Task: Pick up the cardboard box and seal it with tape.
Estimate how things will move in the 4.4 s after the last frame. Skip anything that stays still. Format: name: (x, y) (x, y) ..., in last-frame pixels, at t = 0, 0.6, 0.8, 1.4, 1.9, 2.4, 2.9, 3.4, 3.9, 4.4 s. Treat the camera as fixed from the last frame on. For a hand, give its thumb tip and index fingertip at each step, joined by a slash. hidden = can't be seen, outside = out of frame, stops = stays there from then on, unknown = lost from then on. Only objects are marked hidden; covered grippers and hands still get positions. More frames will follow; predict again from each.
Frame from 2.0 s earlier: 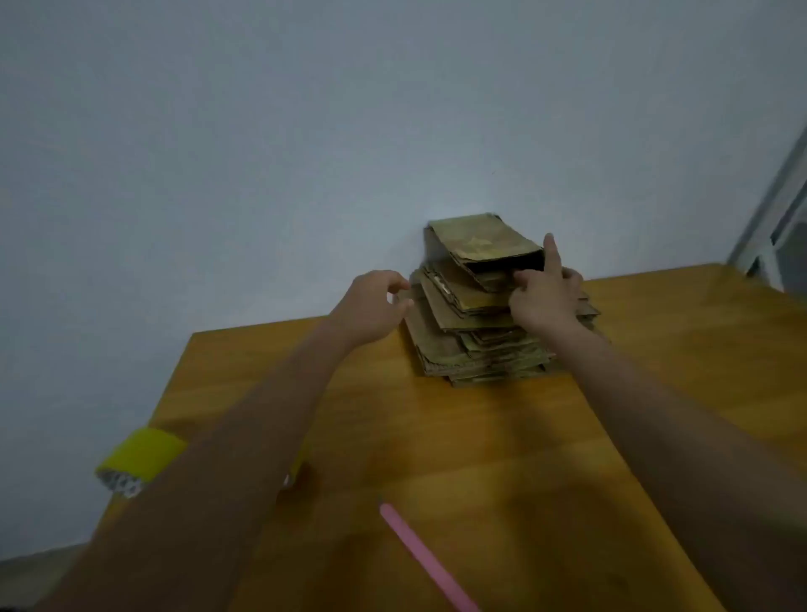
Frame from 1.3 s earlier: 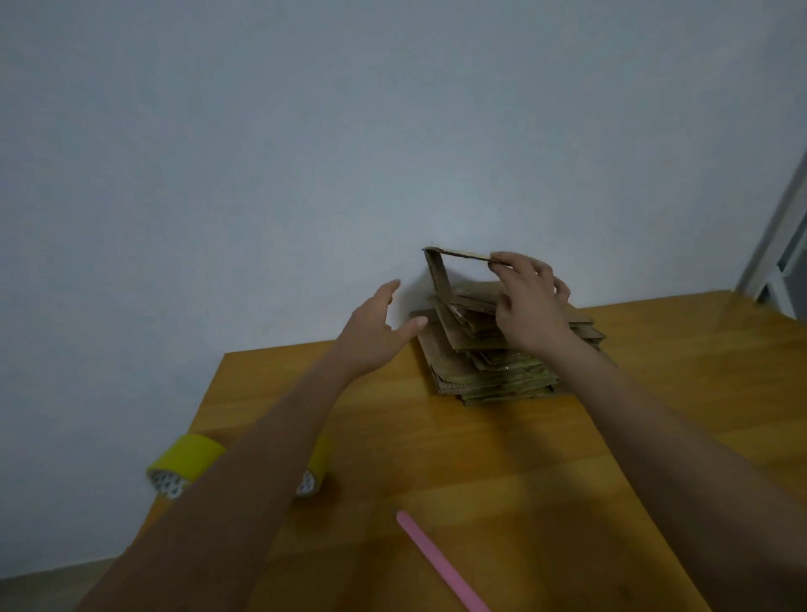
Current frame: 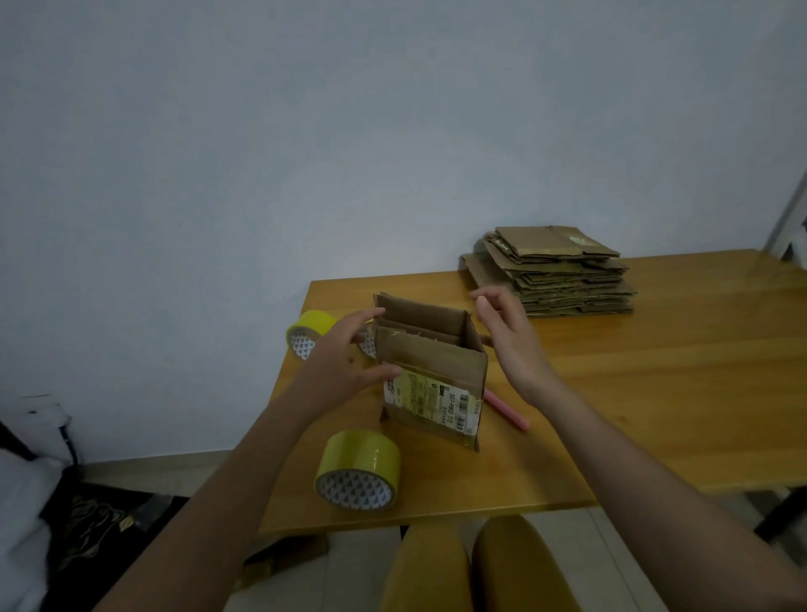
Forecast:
small cardboard box with yellowed label: (430, 371) (426, 367) (427, 369) (426, 376) (411, 384) (438, 393) (424, 391) stops
yellow tape roll: (358, 471) (358, 471) (358, 471) (358, 471) (358, 471) (358, 471) (358, 471) (358, 468) (347, 448) (355, 450)
left hand: (399, 368)/(384, 307) (414, 361)/(412, 334) (399, 350)/(387, 315) (400, 345)/(406, 321) (387, 374)/(387, 331) (418, 396)/(413, 352) (399, 395)/(391, 342) (347, 480)/(352, 457) (314, 439)/(327, 422) (325, 440)/(335, 429)
right hand: (478, 295)/(463, 297) (450, 329)/(472, 322) (456, 341)/(461, 307) (457, 348)/(448, 345) (439, 360)/(431, 351) (458, 367)/(454, 363) (434, 370)/(431, 375) (440, 371)/(431, 370) (437, 376)/(431, 363) (438, 376)/(430, 364)

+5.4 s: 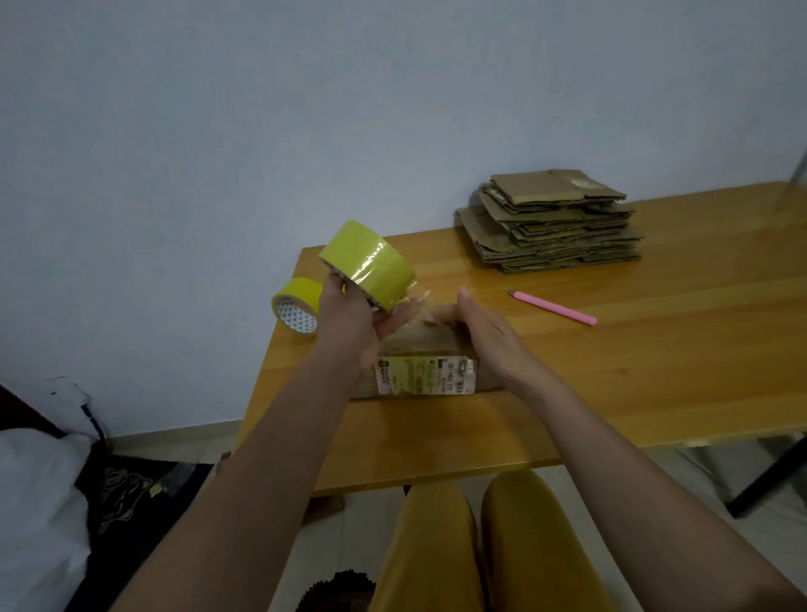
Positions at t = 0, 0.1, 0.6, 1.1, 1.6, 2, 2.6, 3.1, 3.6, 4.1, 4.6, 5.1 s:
small cardboard box with yellowed label: (425, 356) (431, 355) (431, 355) (431, 355) (433, 352) (432, 352) (416, 355) (411, 358) (451, 347) (447, 348) (438, 346) (440, 328)
yellow tape roll: (368, 265) (373, 268) (393, 281) (385, 278) (393, 282) (391, 283) (392, 291) (382, 300) (411, 297) (386, 307) (365, 359) (392, 372)
left hand: (372, 271)/(374, 258) (377, 273)/(379, 264) (375, 286)/(372, 278) (368, 291)/(350, 281) (374, 287)/(366, 283) (380, 291)/(369, 285) (372, 295)/(370, 319) (356, 307)/(349, 332) (387, 306)/(386, 319) (356, 313)/(349, 324) (353, 366)/(347, 331) (402, 337)/(400, 334)
right hand: (459, 289)/(424, 316) (447, 295)/(430, 325) (467, 300)/(459, 316) (477, 297)/(474, 312) (469, 310)/(471, 342) (475, 333)/(491, 329) (454, 321)/(443, 309) (446, 323)/(434, 313) (488, 314)/(478, 305) (480, 327)/(456, 317) (449, 320)/(437, 314) (428, 320)/(438, 312)

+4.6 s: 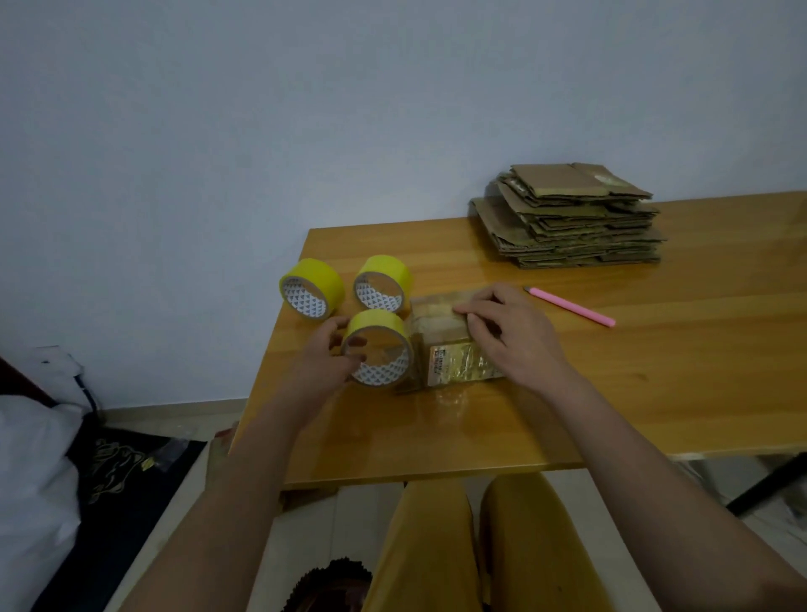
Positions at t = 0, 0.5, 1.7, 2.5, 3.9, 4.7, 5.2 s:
small cardboard box with yellowed label: (454, 339) (457, 321) (457, 317) (464, 311) (463, 311) (453, 310) (460, 307)
yellow tape roll: (377, 348) (406, 364) (408, 393) (409, 392) (412, 387) (378, 390) (369, 382)
pink pen-shaped craft knife: (571, 307) (571, 307) (571, 307) (551, 283) (551, 375) stops
left hand: (364, 355)/(359, 318) (419, 329)/(416, 325) (425, 341)/(423, 350) (423, 338)/(419, 352) (434, 337)/(425, 340) (400, 341)/(397, 347) (395, 380)/(370, 310)
right hand: (469, 313)/(455, 306) (447, 313)/(455, 304) (453, 303)/(454, 285) (557, 295)/(558, 290) (470, 323)/(485, 288) (435, 323)/(448, 283) (406, 361)/(407, 383)

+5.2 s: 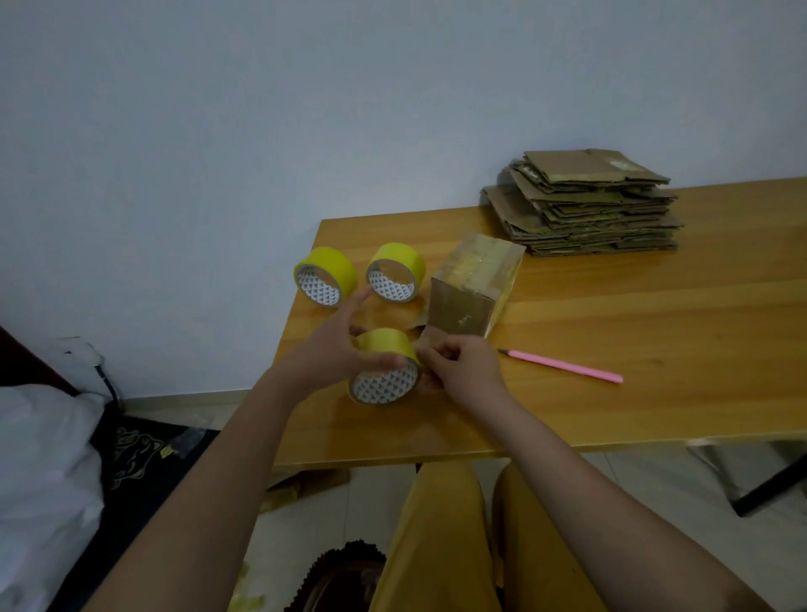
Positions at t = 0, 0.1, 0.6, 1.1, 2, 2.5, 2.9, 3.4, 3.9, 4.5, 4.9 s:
small cardboard box with yellowed label: (474, 290) (474, 290) (474, 290) (476, 293) (502, 279) (496, 281) (499, 283) (504, 283) (519, 260) (438, 182) (402, 177)
yellow tape roll: (385, 366) (388, 366) (399, 380) (381, 378) stops
left hand: (410, 362)/(385, 295) (400, 394)/(383, 317) (420, 383)/(415, 345) (452, 350)/(431, 322) (475, 262)/(470, 240) (491, 288)/(481, 257) (485, 280)/(476, 263) (490, 219)/(474, 260) (460, 193)/(474, 240) (384, 142)/(407, 161) (353, 155)/(373, 179)
right hand: (420, 345)/(421, 367) (426, 347)/(430, 378) (456, 376)/(465, 405) (479, 353)/(499, 349) (537, 262)/(534, 251) (518, 270)/(500, 261) (527, 268)/(518, 259) (564, 247)/(534, 254) (612, 216)/(571, 231) (489, 162)/(475, 173) (446, 164)/(440, 163)

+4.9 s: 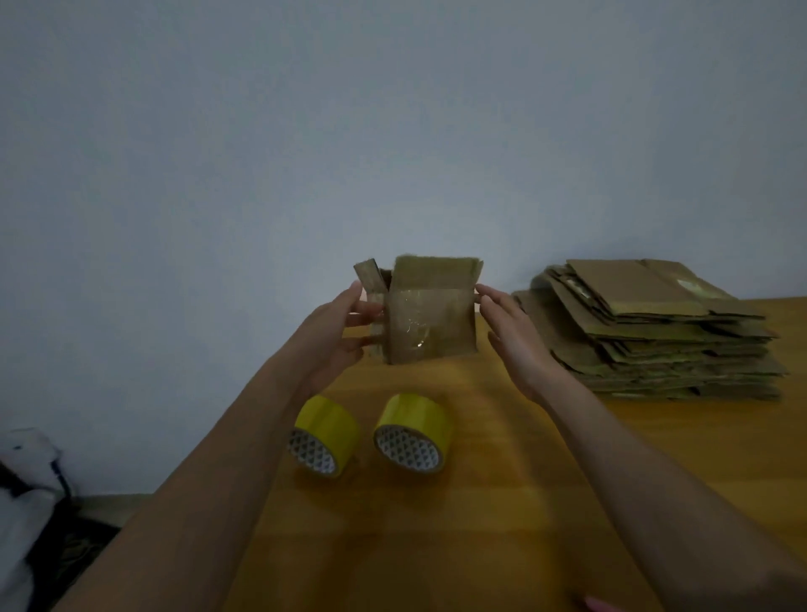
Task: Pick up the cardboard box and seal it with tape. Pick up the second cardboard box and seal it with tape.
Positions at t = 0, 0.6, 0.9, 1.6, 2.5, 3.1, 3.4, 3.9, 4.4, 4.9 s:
small cardboard box with yellowed label: (426, 312) (399, 332) (383, 322) stops
small cardboard box with white label: (658, 288) (658, 288) (658, 288) (649, 287) (618, 311) (567, 467) (574, 469) (567, 439) (569, 461) (570, 469)
left hand: (364, 286)/(388, 314) (334, 285)/(364, 327) (325, 284)/(347, 323) (520, 264)/(514, 289) (635, 241)/(586, 228) (620, 419)/(617, 406) (622, 416)/(621, 411) (527, 385)/(536, 388) (510, 394)/(512, 368) (526, 399)/(550, 381)
right hand: (484, 294)/(473, 286) (422, 308)/(428, 299) (405, 297)/(394, 298) (648, 321)/(650, 282) (698, 337)/(688, 313) (625, 395)/(618, 377) (618, 395)/(633, 364) (658, 399)/(659, 351) (649, 425)/(616, 417) (609, 471)/(613, 382)

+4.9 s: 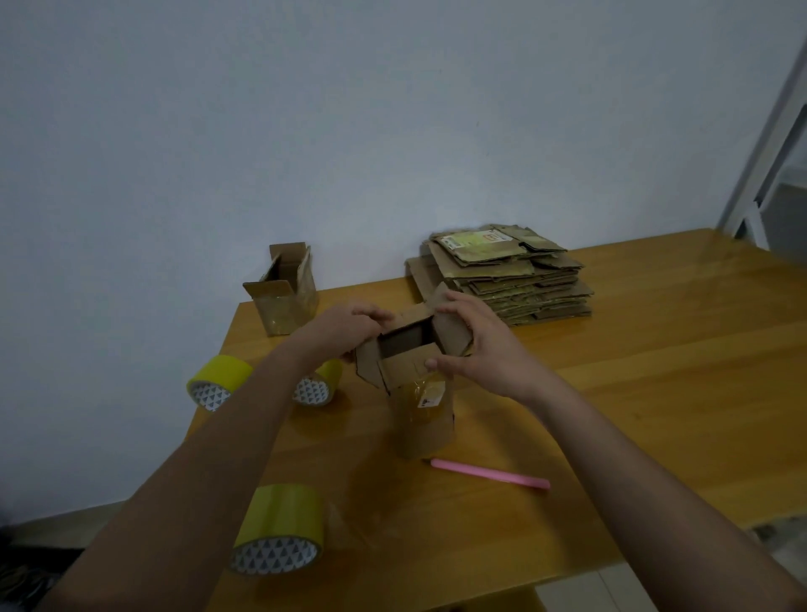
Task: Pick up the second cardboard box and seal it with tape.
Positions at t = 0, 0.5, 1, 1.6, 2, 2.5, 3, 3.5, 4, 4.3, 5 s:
small cardboard box with white label: (416, 372) (427, 366) (435, 365) (440, 384) (431, 394) (419, 389) (415, 390) (428, 391) stops
yellow tape roll: (277, 529) (277, 529) (277, 529) (277, 529) (277, 529) (277, 529) (277, 529) (277, 529) (285, 534) (295, 518) (318, 386)
left hand: (375, 324)/(397, 311) (388, 336)/(403, 320) (420, 331)/(398, 293) (415, 363)/(398, 337) (404, 382)/(401, 347) (394, 368)/(386, 350) (379, 364)/(384, 326) (324, 444)/(312, 442) (320, 478)/(281, 512) (344, 482)/(318, 502) (365, 330)/(352, 341)
right hand: (426, 361)/(433, 303) (471, 340)/(435, 311) (483, 327)/(446, 323) (472, 353)/(443, 343) (470, 355)/(455, 345) (456, 367)/(458, 355) (452, 360)/(457, 336) (363, 470)/(348, 456) (356, 511)/(341, 511) (362, 501)/(362, 518) (440, 381)/(440, 389)

